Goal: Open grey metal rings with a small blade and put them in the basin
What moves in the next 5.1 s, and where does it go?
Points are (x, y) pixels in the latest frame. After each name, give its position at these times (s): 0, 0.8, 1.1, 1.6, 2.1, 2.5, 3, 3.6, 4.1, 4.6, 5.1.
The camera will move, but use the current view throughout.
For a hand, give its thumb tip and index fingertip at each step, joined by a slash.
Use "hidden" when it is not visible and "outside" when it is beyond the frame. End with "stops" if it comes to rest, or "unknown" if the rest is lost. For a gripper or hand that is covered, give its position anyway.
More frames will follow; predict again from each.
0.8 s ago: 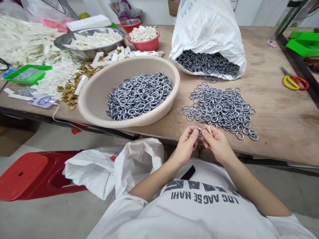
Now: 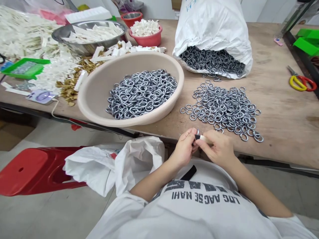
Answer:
small blade with cream handle: (201, 137) (204, 124) (209, 130) (201, 134) (199, 121) (205, 120) (205, 131) (201, 138) (200, 120) (207, 134) (203, 140)
first bunch of grey metal rings: (196, 135) (188, 138) (199, 133) (196, 132) (187, 129) (193, 127) (196, 131) (197, 134) (188, 133) (198, 134) (196, 138)
left hand: (198, 130)/(196, 140) (190, 126)/(192, 128) (200, 126)/(200, 134) (197, 121)/(197, 132) (189, 121)/(193, 125) (190, 121)/(195, 124) (195, 123)/(195, 136) (197, 121)/(197, 134) (186, 124)/(191, 128) (199, 125)/(202, 131) (196, 125)/(197, 139)
right hand: (200, 138)/(206, 141) (196, 126)/(194, 129) (201, 131)/(201, 126) (199, 139)/(203, 141) (200, 123)/(201, 120) (196, 120)/(199, 126) (197, 130)/(202, 133) (196, 141)/(204, 143) (204, 122)/(205, 120) (200, 135)/(202, 133) (199, 143)/(204, 141)

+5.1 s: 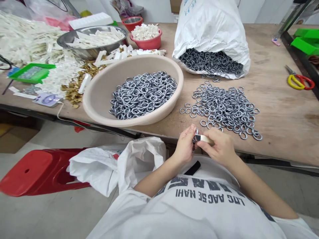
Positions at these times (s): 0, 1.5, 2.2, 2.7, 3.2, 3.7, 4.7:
small blade with cream handle: (202, 138) (209, 125) (207, 121) (198, 114) (214, 120) (208, 123) (206, 123)
first bunch of grey metal rings: (195, 136) (199, 138) (193, 144) (175, 135) (197, 133) (197, 135) (195, 140)
left hand: (195, 124)/(197, 137) (199, 129)/(200, 136) (197, 133)/(197, 142) (175, 118)/(175, 130) (200, 118)/(198, 125) (200, 119)/(202, 125) (200, 125)/(200, 136)
right hand: (198, 141)/(203, 139) (203, 128)/(204, 131) (203, 122)/(205, 127) (196, 117)/(196, 118) (208, 118)/(206, 119) (201, 125)/(201, 121) (207, 125)/(206, 129)

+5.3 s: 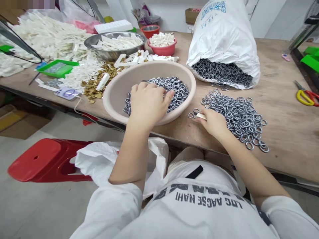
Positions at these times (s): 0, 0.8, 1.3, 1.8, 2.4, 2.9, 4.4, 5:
small blade with cream handle: (200, 116) (218, 127) (218, 129) (220, 132) (213, 138) (215, 139) (220, 147) (226, 134)
second bunch of grey metal rings: hidden hidden (206, 125) (210, 133) (208, 135) (212, 140) (216, 144) (218, 152)
left hand: (173, 89)/(168, 96) (195, 122)/(196, 123) (204, 129)/(204, 123) (209, 135)/(209, 133) (210, 128)/(206, 138) (216, 136)/(211, 145) (217, 138)/(214, 145) (220, 149)/(217, 156)
right hand: (198, 117)/(200, 114) (215, 129)/(211, 121) (211, 131)/(209, 125) (212, 133)/(212, 138) (212, 140)/(213, 142) (218, 138)/(219, 143) (220, 153)/(220, 151) (224, 136)/(223, 134)

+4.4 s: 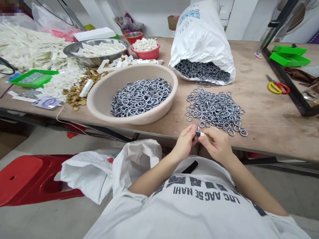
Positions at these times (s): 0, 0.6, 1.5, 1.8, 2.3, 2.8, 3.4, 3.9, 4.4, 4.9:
small blade with cream handle: (201, 134) (206, 123) (192, 132) (196, 126) (193, 131) (193, 132) (187, 115) (194, 125) (203, 122) (194, 130)
second bunch of grey metal rings: (197, 131) (198, 137) (186, 135) (190, 130) (187, 128) (188, 129) (179, 128) (187, 128) (194, 128) (190, 128)
left hand: (197, 125)/(196, 133) (198, 134)/(198, 142) (188, 125)/(188, 131) (193, 124)/(192, 130) (187, 118)/(189, 128) (188, 119)/(188, 130) (180, 120)/(183, 122) (189, 116)/(191, 124) (193, 119)/(195, 129) (188, 117)/(190, 130)
right hand: (200, 138)/(202, 138) (204, 124)/(205, 124) (190, 133)/(189, 131) (191, 129)/(190, 124) (191, 134)/(194, 134) (190, 135)/(194, 135) (187, 117)/(189, 113) (194, 126)/(191, 123) (195, 124)/(197, 124) (192, 132)/(198, 137)

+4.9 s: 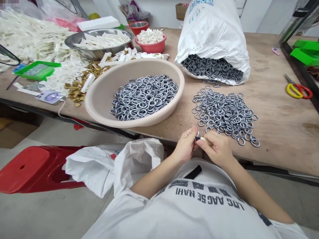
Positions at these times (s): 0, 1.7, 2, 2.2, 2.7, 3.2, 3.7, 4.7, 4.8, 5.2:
small blade with cream handle: (201, 139) (214, 132) (211, 133) (212, 135) (213, 132) (200, 139) (194, 116) (203, 134) (204, 133) (200, 140)
second bunch of grey metal rings: (197, 137) (193, 145) (197, 140) (200, 139) (199, 141) (195, 139) (183, 136) (196, 138) stops
left hand: (196, 125)/(196, 139) (201, 131)/(204, 138) (199, 130)/(200, 140) (202, 132)/(203, 138) (199, 131)/(198, 141) (196, 130)/(196, 141) (184, 127)/(189, 128) (197, 129)/(199, 135) (197, 129)/(198, 137) (195, 127)/(195, 138)
right hand: (198, 142)/(205, 147) (205, 133)/(200, 135) (203, 134)/(200, 138) (203, 135)/(200, 131) (203, 135)/(203, 135) (200, 137)/(208, 145) (197, 117)/(197, 118) (197, 135)/(197, 132) (198, 133)/(199, 134) (198, 144)/(201, 146)

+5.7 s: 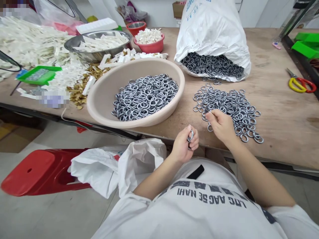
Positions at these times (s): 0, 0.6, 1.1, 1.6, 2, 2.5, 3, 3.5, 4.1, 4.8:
small blade with cream handle: (212, 114) (206, 119) (212, 124) (205, 130) (201, 114) (199, 112) (207, 110) (210, 124) (213, 124) (207, 118)
second bunch of grey metal rings: (190, 137) (183, 128) (197, 134) (197, 136) (190, 135) (183, 133) (187, 134) (197, 136) (200, 135) (194, 136)
grey metal ring: hidden (199, 127) (199, 130) (200, 131) (192, 130) hidden hidden hidden hidden hidden
grey metal ring: hidden hidden hidden hidden hidden hidden (198, 115) (202, 129) (202, 132) (197, 132)
left hand: (192, 125)/(191, 138) (193, 124)/(192, 125) (200, 126)/(198, 135) (200, 129)/(197, 138) (191, 128)/(192, 132) (182, 120)/(186, 129) (190, 123)/(190, 125) (199, 125)/(199, 133) (201, 127)/(200, 135) (197, 130)/(195, 138)
right hand: (204, 115)/(205, 118) (200, 120)/(204, 126) (203, 125)/(204, 129) (204, 129)/(209, 136) (203, 117)/(206, 114) (199, 114)/(202, 111) (198, 112)/(201, 119) (203, 125)/(200, 125) (206, 124)/(205, 128) (204, 119)/(207, 119)

